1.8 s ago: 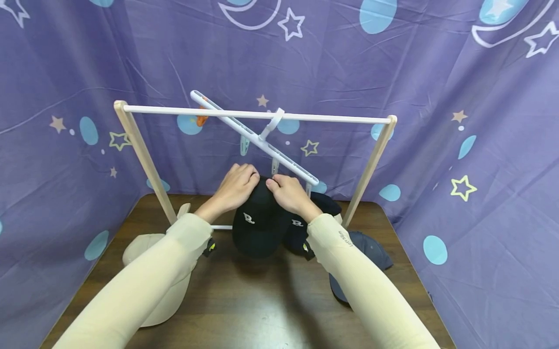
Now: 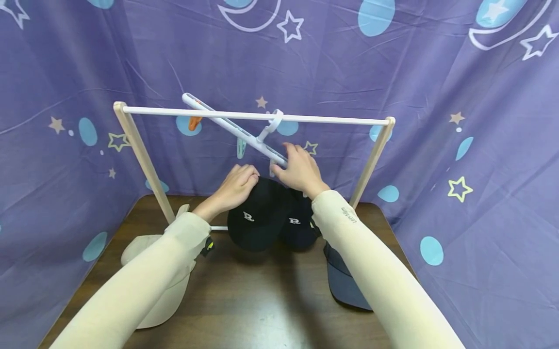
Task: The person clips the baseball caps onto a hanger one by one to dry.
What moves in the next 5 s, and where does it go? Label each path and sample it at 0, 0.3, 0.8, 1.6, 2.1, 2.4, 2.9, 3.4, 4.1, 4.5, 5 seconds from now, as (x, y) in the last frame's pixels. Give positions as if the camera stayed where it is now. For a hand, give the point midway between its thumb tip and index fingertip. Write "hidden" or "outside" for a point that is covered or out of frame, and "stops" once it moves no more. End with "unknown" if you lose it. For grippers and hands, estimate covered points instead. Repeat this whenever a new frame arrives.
right hand: (271, 154) (265, 157) (264, 165) (265, 166) (265, 165) (264, 166) stops

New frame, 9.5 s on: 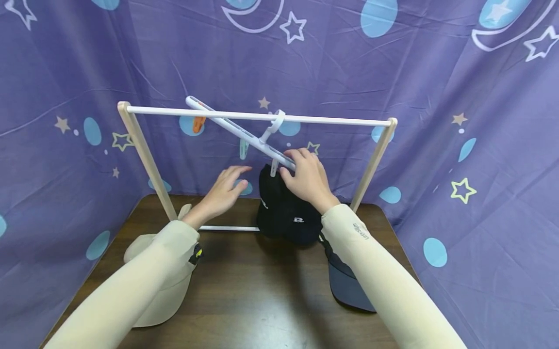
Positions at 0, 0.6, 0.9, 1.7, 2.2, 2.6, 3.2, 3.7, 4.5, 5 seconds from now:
left hand: (243, 174) (219, 179) (209, 183) (187, 191) (173, 199) (164, 205) (159, 213) (155, 219) (157, 224) (152, 228)
right hand: (277, 161) (278, 171) (274, 182) (263, 202) (254, 214) (249, 220) (245, 225) (241, 230) (237, 236) (238, 238)

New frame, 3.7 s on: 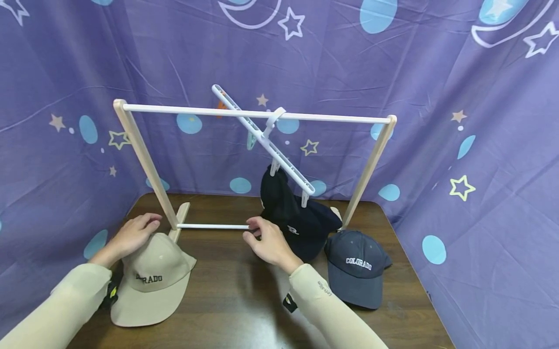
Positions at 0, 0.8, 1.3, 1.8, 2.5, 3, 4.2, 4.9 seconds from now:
beige baseball cap: (153, 278) (153, 278) (153, 278) (153, 278) (155, 278) (158, 278) (167, 272) (178, 265)
left hand: (153, 218) (155, 223) (150, 227) (145, 231) (144, 231) (150, 233) (158, 228) (168, 224)
right hand: (239, 229) (236, 235) stops

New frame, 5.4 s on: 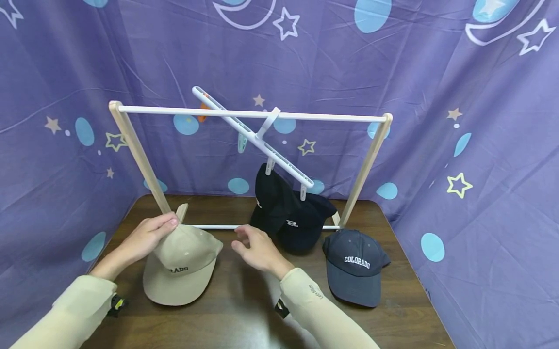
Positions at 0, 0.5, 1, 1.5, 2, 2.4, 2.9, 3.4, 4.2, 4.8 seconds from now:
beige baseball cap: (182, 264) (188, 265) (192, 266) (196, 269) (199, 268) (202, 269) (204, 269) (208, 266) (219, 252) (224, 240)
left hand: (170, 225) (179, 227) (185, 228) (188, 231) (192, 231) (193, 232) (197, 233) (198, 235) (208, 230) (211, 214)
right hand: (228, 236) (222, 234) (218, 235) (214, 237) (212, 240) (212, 244) (209, 243) (215, 244) (228, 234) (231, 219)

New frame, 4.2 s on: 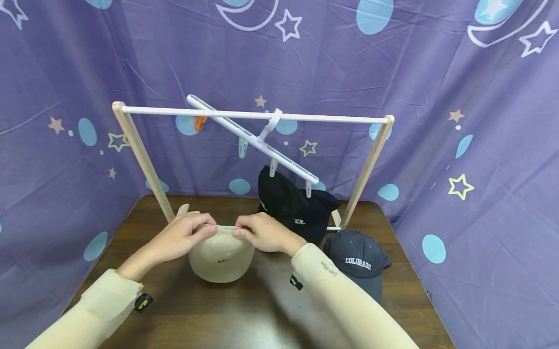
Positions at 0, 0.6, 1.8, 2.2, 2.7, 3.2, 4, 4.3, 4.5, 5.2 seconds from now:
white clip hanger: (258, 142) (258, 142) (258, 142) (258, 142) (257, 141) (264, 143) (266, 147) (264, 148) stops
beige baseball cap: (221, 253) (226, 241) (238, 209) (233, 206) (230, 207) (230, 207) (234, 210) stops
left hand: (210, 231) (213, 215) (217, 175) (218, 172) (217, 172) (218, 173) (223, 176) (226, 176) (228, 177) (231, 176)
right hand: (230, 235) (233, 220) (234, 181) (233, 159) (228, 135) (235, 131) (239, 140) (236, 149) stops

